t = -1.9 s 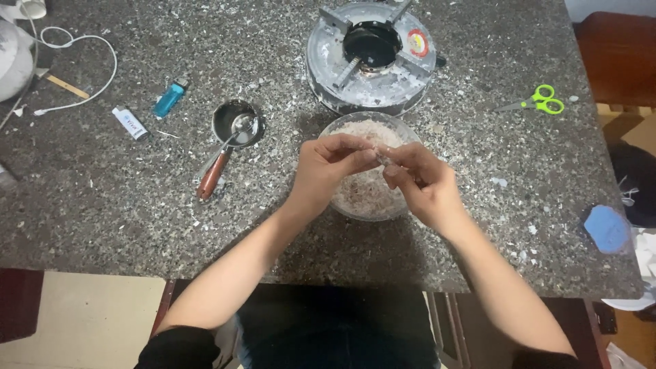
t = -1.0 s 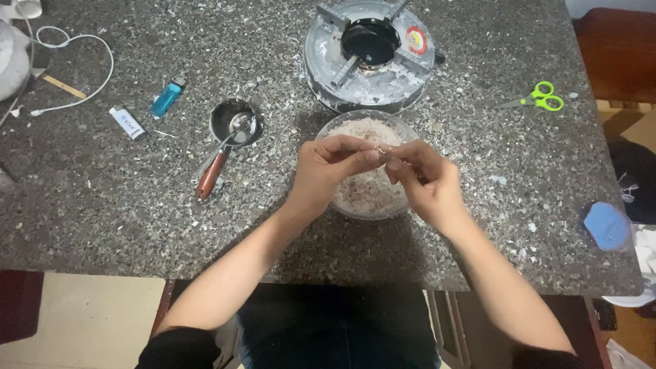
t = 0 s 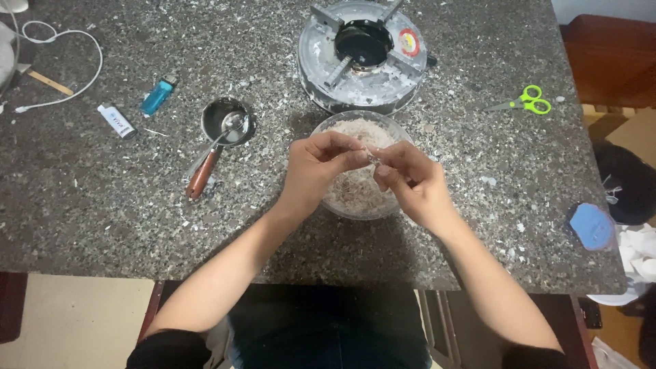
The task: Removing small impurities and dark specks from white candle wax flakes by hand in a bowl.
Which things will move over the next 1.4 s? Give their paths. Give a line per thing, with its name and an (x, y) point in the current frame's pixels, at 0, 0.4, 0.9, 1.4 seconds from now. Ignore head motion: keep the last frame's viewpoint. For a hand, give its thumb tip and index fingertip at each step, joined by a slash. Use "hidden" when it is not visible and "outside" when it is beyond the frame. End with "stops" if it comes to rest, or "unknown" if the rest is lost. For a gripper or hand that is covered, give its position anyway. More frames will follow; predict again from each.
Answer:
left hand: (372, 156)/(365, 147) (367, 151)/(365, 144) (264, 157)/(291, 99) (446, 232)/(450, 160)
right hand: (379, 166)/(372, 155) (396, 147)/(390, 133) (441, 138)/(434, 137) (465, 171)/(459, 136)

